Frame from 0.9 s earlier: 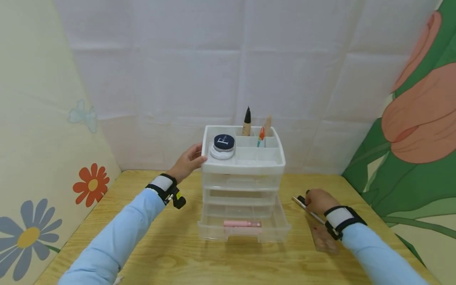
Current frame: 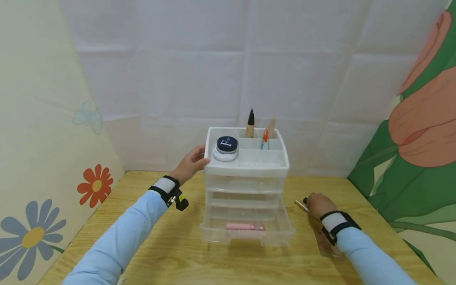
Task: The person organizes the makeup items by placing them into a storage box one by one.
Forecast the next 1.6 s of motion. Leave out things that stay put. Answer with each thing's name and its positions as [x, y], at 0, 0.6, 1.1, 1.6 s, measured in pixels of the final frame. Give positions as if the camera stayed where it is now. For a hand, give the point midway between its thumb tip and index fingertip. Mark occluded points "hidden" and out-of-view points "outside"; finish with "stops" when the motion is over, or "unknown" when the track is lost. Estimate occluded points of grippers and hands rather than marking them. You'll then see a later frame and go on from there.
thin silver makeup pencil: [310, 212] [310, 211] [312, 204] [314, 198]
right hand: [322, 213] [323, 212] [323, 208] [325, 203]

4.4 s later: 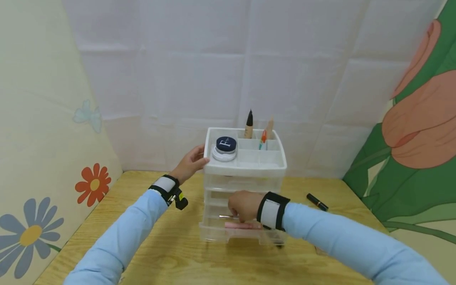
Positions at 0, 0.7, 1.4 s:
right hand: [251, 218] [251, 213] [267, 209]

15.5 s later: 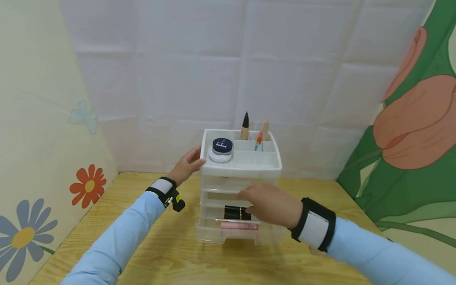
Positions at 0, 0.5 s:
right hand: [251, 208] [254, 224]

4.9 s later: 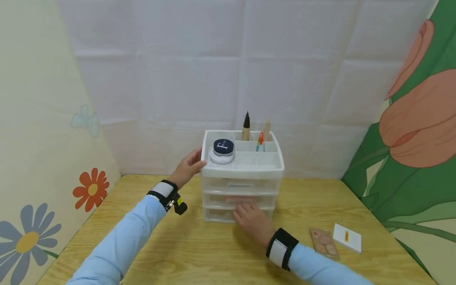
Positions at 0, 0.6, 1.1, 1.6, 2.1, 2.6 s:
right hand: [248, 213] [244, 214] [244, 214] [244, 215] [245, 218] [244, 227]

